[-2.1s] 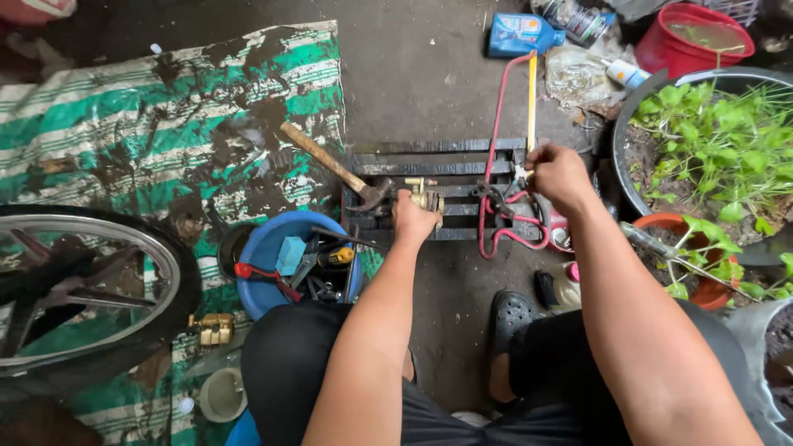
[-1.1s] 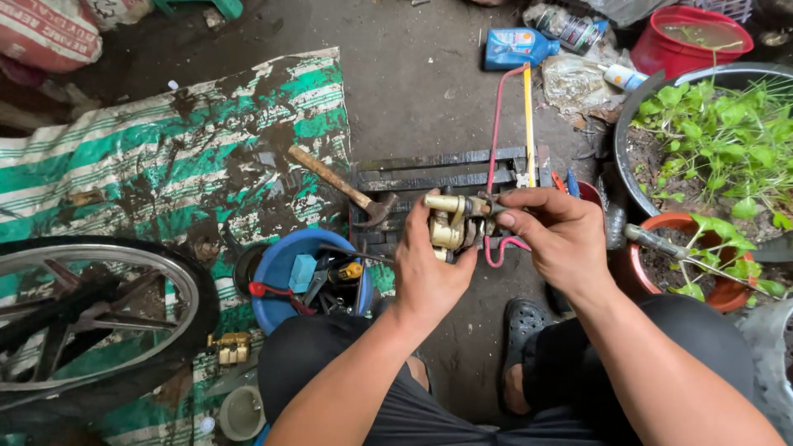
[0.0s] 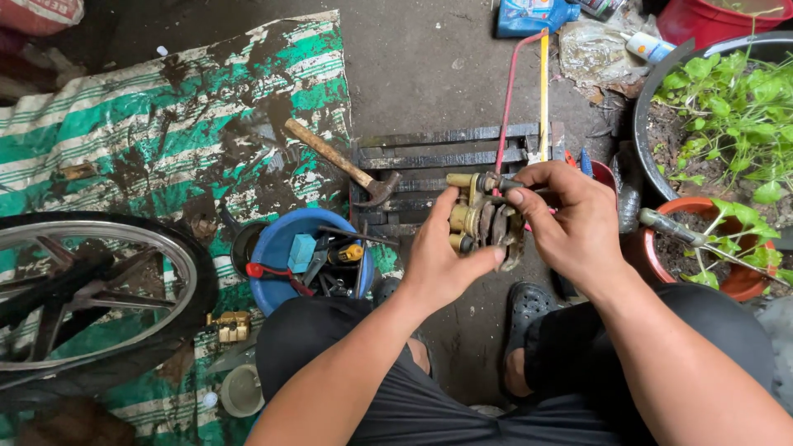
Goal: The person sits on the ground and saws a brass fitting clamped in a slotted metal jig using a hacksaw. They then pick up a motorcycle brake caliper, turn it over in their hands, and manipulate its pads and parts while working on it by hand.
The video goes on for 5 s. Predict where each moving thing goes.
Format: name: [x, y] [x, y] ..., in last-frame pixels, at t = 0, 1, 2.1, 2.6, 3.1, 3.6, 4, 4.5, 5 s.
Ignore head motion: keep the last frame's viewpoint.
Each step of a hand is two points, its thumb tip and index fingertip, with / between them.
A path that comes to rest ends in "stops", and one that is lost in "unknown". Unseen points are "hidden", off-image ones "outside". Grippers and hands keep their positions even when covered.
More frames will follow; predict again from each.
gold motorcycle brake caliper: [482, 217] [479, 211] [470, 212] [467, 213] [468, 217] [492, 241] [484, 230] [454, 204] [455, 204]
small grey metal bolt: [509, 185] [513, 176] hidden hidden [497, 164] [539, 208] [524, 185] [472, 153] [467, 150]
left hand: [505, 257]/[462, 191] [510, 248]/[453, 186] [453, 213]/[434, 190] [473, 242]/[441, 170] [485, 268]/[441, 173] [486, 266]/[483, 228] [478, 268]/[451, 192] [460, 242]/[416, 157] [460, 244]/[417, 155]
right hand: [514, 190]/[519, 188] [517, 182]/[513, 182] [486, 268]/[482, 175] [488, 278]/[485, 178] [501, 265]/[503, 178] [551, 232]/[521, 189] [545, 237]/[509, 178] [482, 248]/[490, 183] [475, 247]/[493, 186]

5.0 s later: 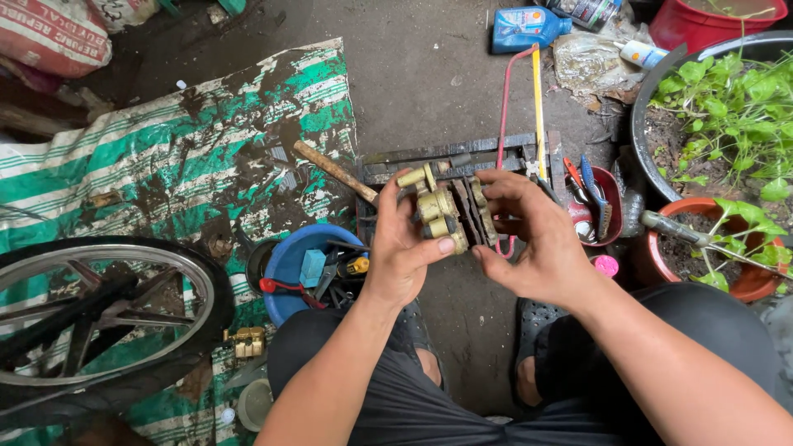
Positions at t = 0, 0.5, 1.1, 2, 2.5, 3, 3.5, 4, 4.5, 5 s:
gold motorcycle brake caliper: [451, 211] [447, 210] [451, 213] [475, 189] [481, 183] [471, 189] [467, 196] [476, 199] [486, 210] [473, 209]
left hand: [456, 249]/[414, 166] [442, 230]/[417, 165] [427, 197]/[416, 194] [438, 219]/[415, 175] [446, 218]/[421, 196] [446, 216]/[460, 221] [445, 214]/[455, 225] [440, 229]/[451, 234] [447, 244]/[459, 249] [460, 240]/[462, 258]
right hand: [472, 251]/[487, 192] [478, 258]/[489, 188] [488, 237]/[479, 198] [522, 195]/[491, 181] [531, 193]/[491, 179] [519, 196]/[482, 189] [508, 198]/[484, 203] [521, 216]/[496, 189] [541, 240]/[508, 193] [521, 227]/[494, 199]

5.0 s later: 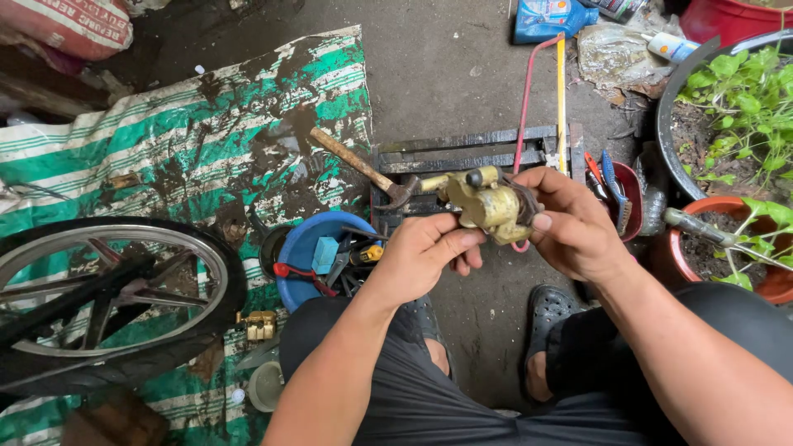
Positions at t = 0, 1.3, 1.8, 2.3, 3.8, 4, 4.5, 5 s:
gold motorcycle brake caliper: [489, 203] [503, 190] [481, 208] [483, 197] [489, 203] [485, 205] [483, 210] [490, 209]
left hand: [475, 234]/[477, 253] [449, 203]/[446, 182] [458, 213]/[453, 182] [446, 205]/[447, 185] [434, 200]/[443, 185] [431, 200]/[440, 189] [435, 198]/[444, 194] [457, 212]/[455, 199]
right hand: [539, 222]/[512, 193] [562, 184]/[512, 185] [514, 247]/[506, 198] [492, 244]/[515, 193] [489, 244]/[504, 203] [486, 249]/[500, 208] [478, 249]/[493, 211] [527, 223]/[506, 187]

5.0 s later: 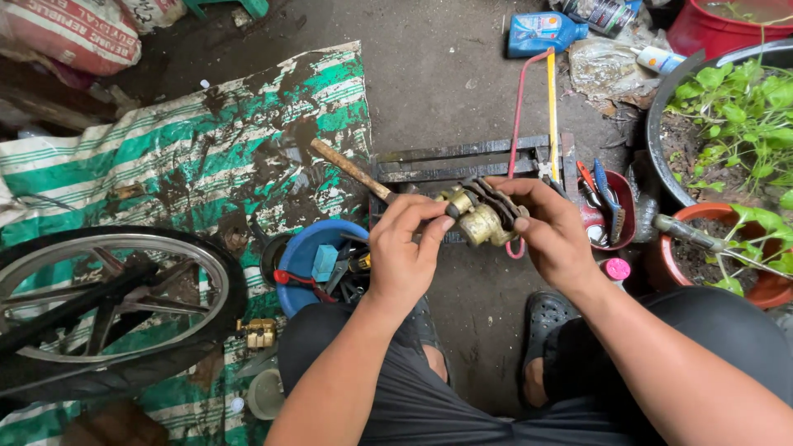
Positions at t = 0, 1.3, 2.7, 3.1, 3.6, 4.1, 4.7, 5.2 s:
gold motorcycle brake caliper: [481, 213] [463, 210] [454, 208] [450, 204] [447, 205] [454, 204] [451, 203] [443, 204]
small grey metal bolt: hidden [471, 155] [461, 158] [457, 151] hidden hidden hidden [446, 153]
left hand: [449, 216]/[446, 204] [449, 235]/[430, 165] [465, 246]/[428, 171] [464, 244]/[423, 172] [457, 219]/[423, 186] [444, 217]/[423, 184] [444, 210]/[426, 179] [441, 222]/[423, 170]
right hand: [517, 226]/[496, 191] [483, 251]/[503, 196] [489, 249]/[485, 182] [487, 244]/[485, 179] [493, 216]/[479, 187] [503, 211]/[479, 182] [500, 216]/[481, 181] [478, 246]/[480, 186]

